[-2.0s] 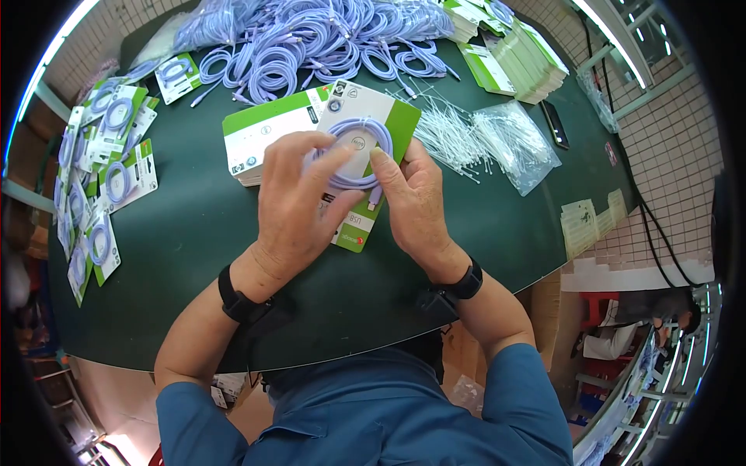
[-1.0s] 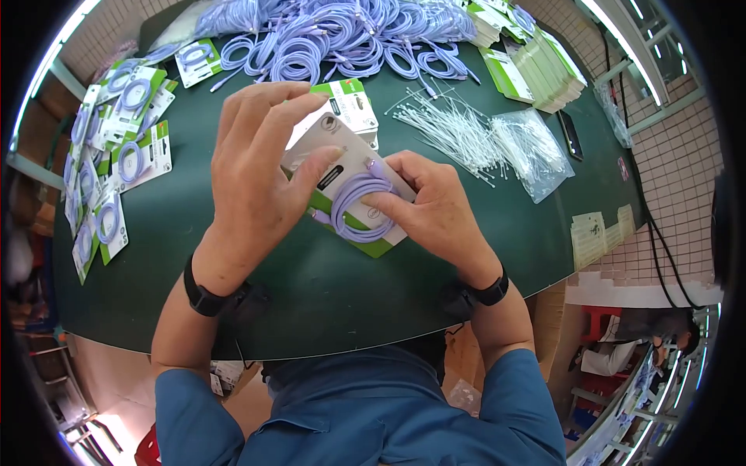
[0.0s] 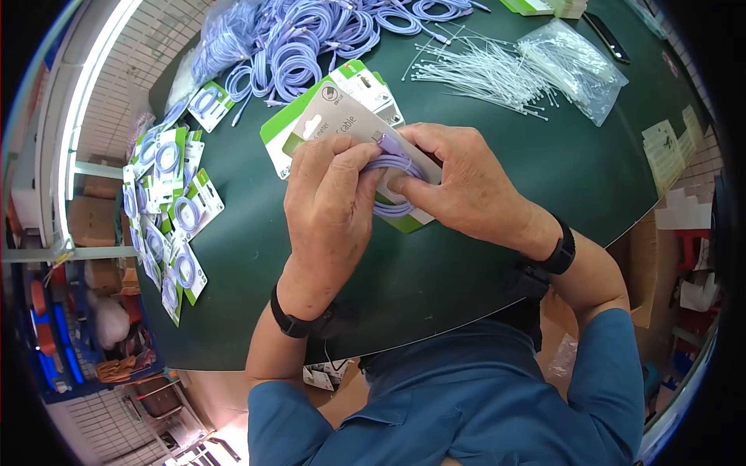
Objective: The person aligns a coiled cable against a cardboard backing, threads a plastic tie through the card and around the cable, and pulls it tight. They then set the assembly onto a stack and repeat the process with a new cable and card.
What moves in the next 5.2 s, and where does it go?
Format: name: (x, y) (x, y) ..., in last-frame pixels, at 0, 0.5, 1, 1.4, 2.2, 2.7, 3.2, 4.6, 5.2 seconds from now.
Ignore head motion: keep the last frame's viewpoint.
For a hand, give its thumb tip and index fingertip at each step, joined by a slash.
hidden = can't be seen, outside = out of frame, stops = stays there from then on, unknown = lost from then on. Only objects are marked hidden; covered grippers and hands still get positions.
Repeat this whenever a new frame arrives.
purple cable mounted on card: (367, 157) (372, 150) (393, 112) (396, 120) (398, 133) (392, 128) (384, 127) (380, 155) (384, 153)
left hand: (374, 171)/(371, 151) (380, 172)/(387, 149) (376, 154)/(352, 116) (368, 132)/(384, 113) (374, 153)/(374, 118) (385, 146)/(384, 121) (371, 143)/(331, 99) (386, 166)/(385, 143) (378, 163)/(382, 141)
right hand: (399, 184)/(386, 145) (397, 173)/(389, 140) (413, 117)/(408, 93) (417, 113)/(400, 108) (424, 142)/(403, 103) (401, 127)/(403, 102) (401, 127)/(397, 115) (385, 168)/(393, 144) (388, 152)/(388, 139)

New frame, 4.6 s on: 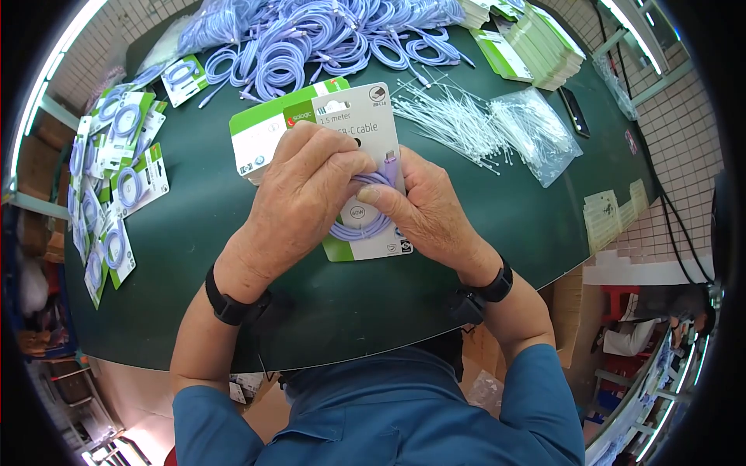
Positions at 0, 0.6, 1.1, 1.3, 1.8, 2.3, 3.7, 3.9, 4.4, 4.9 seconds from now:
purple cable mounted on card: (353, 175) (357, 174) (359, 172) (364, 164) (368, 154) (358, 158) (366, 142) (283, 137) (112, 165) (112, 165)
left hand: (356, 187)/(365, 165) (348, 181)/(361, 162) (349, 176)/(351, 152) (344, 167)/(343, 142) (334, 149)/(308, 112) (345, 145)/(356, 132) (367, 212)/(364, 189) (273, 203)/(284, 181) (140, 171)/(151, 163) (259, 72)/(251, 78)
right hand: (359, 188)/(365, 168) (362, 174)/(360, 162) (366, 172)/(360, 158) (376, 155)/(366, 151) (394, 144)/(373, 136) (392, 153)/(372, 142) (396, 166)/(389, 121) (397, 172)/(383, 130) (378, 170)/(365, 151) (374, 174)/(363, 171)

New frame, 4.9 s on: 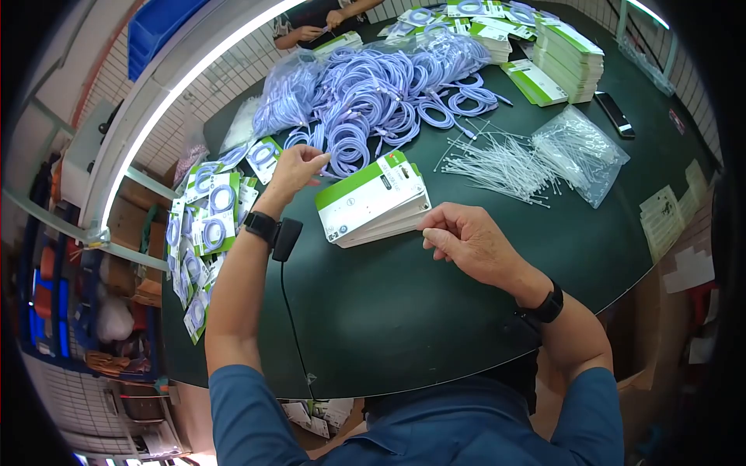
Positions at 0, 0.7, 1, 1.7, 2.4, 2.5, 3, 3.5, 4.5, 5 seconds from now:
coiled purple cable: hidden (296, 129) (323, 147) (404, 226) (413, 233) (414, 233) (432, 187) (415, 222) (422, 223) (420, 232)
left hand: (329, 155)/(324, 158) (294, 129)/(293, 134) (313, 146)/(316, 146) (370, 213)/(391, 209) (388, 219)/(399, 209) (393, 220)/(400, 208) (409, 228)/(437, 219) (363, 212)/(400, 196) (384, 201)/(407, 194) (380, 202)/(407, 193)
right hand: (427, 232)/(420, 231) (424, 234)/(418, 233) (422, 241)/(413, 236) (422, 235)/(415, 226) (433, 222)/(425, 231) (435, 218)/(422, 232) (470, 186)/(441, 191) (440, 206)/(415, 214) (435, 210)/(438, 241) (431, 215)/(438, 248)

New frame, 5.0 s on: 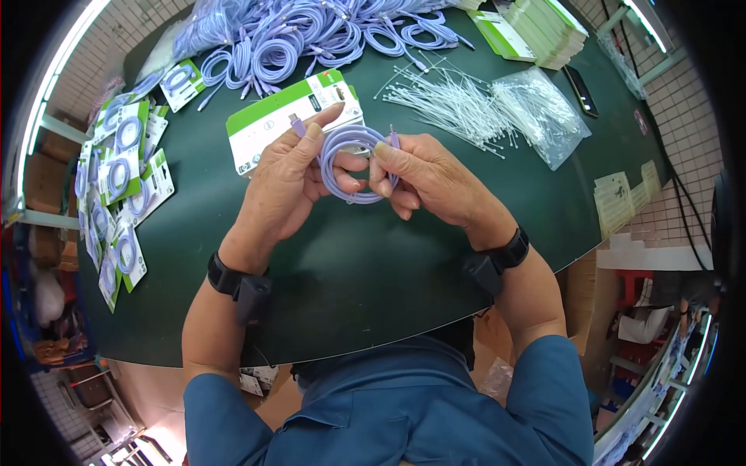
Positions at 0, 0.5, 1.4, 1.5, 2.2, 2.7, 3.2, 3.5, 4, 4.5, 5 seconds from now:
coiled purple cable: (358, 164) (349, 188) (342, 194) (346, 193) (349, 199) (365, 146) (366, 153) (360, 148) (348, 145) (352, 171) (349, 188)
left hand: (308, 123)/(343, 116) (351, 182)/(353, 144) (350, 171)/(351, 155) (353, 176)/(355, 157) (347, 191)/(345, 156) (386, 196)/(386, 122) (387, 198)/(395, 149) (379, 191)/(387, 174) (356, 201)/(374, 186) (347, 210)/(373, 193) (338, 235)/(364, 221)
right hand: (376, 143)/(379, 186) (358, 183)/(376, 211) (349, 188)/(365, 210) (357, 184)/(373, 204) (355, 201)/(371, 213) (382, 142)/(368, 175) (381, 145)/(377, 116) (382, 154)/(375, 112) (380, 184)/(366, 165) (382, 212)/(384, 191) (377, 240)/(371, 210)

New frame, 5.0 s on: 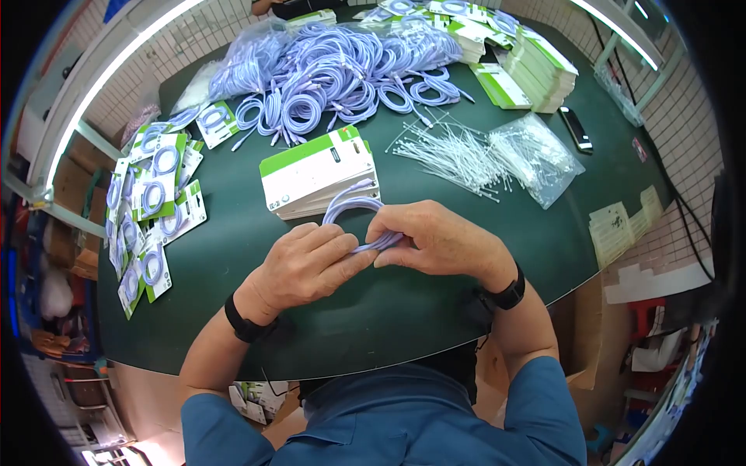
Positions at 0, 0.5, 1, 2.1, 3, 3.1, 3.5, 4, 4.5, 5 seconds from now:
coiled purple cable: (360, 225) (360, 221) (387, 176) (377, 181) (337, 222) (331, 231) (348, 219) (355, 204) (353, 206) (349, 208)
green and white backing card: (315, 169) (315, 169) (315, 169) (358, 241) (323, 261) (331, 255) (348, 226) (353, 214) (352, 220) (346, 209)
left hand: (350, 263)/(371, 250) (353, 262)/(369, 254) (346, 215)/(355, 192) (330, 252)/(335, 241) (322, 253)/(348, 257) (323, 263)/(342, 256) (349, 257)/(358, 239) (355, 226)/(361, 197) (342, 210)/(352, 191) (336, 210)/(342, 180)
right hand: (381, 267)/(377, 242) (383, 260)/(378, 244) (400, 214)/(401, 200) (386, 216)/(388, 202) (353, 255)/(350, 247) (351, 264)/(348, 255) (368, 255)/(366, 245) (367, 245)/(368, 231) (362, 249)/(360, 231) (354, 248)/(353, 231)

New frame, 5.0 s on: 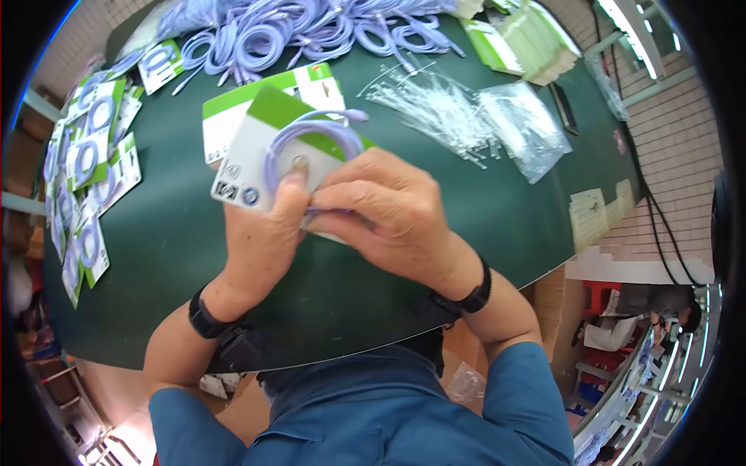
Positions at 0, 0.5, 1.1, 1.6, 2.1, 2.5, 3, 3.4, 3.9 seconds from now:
coiled purple cable: (316, 165) (258, 127) (258, 124) (256, 132) (312, 205) (405, 279) (441, 292) (445, 287) (458, 294)
green and white backing card: (309, 165) (274, 135) (271, 132) (283, 138) (312, 189) (372, 267) (379, 289) (381, 287) (386, 299)
white plastic zip tie: hidden hidden hidden (450, 119) (472, 81) (434, 135) (397, 144) (407, 153) (430, 178)
left hand: (297, 168)/(308, 127) (246, 135)/(250, 120) (247, 129)/(250, 117) (250, 141)/(249, 121) (313, 230)/(304, 169) (343, 277)/(370, 244) (339, 294)/(374, 278) (342, 296)/(380, 279) (340, 300)/(382, 295)
right hand: (320, 220)/(321, 199) (435, 126)/(439, 120) (443, 133)/(448, 132) (447, 123)/(449, 121) (465, 85)/(466, 82) (426, 116)/(420, 113) (410, 159)/(391, 142) (400, 157)/(388, 155) (417, 186)/(407, 171)

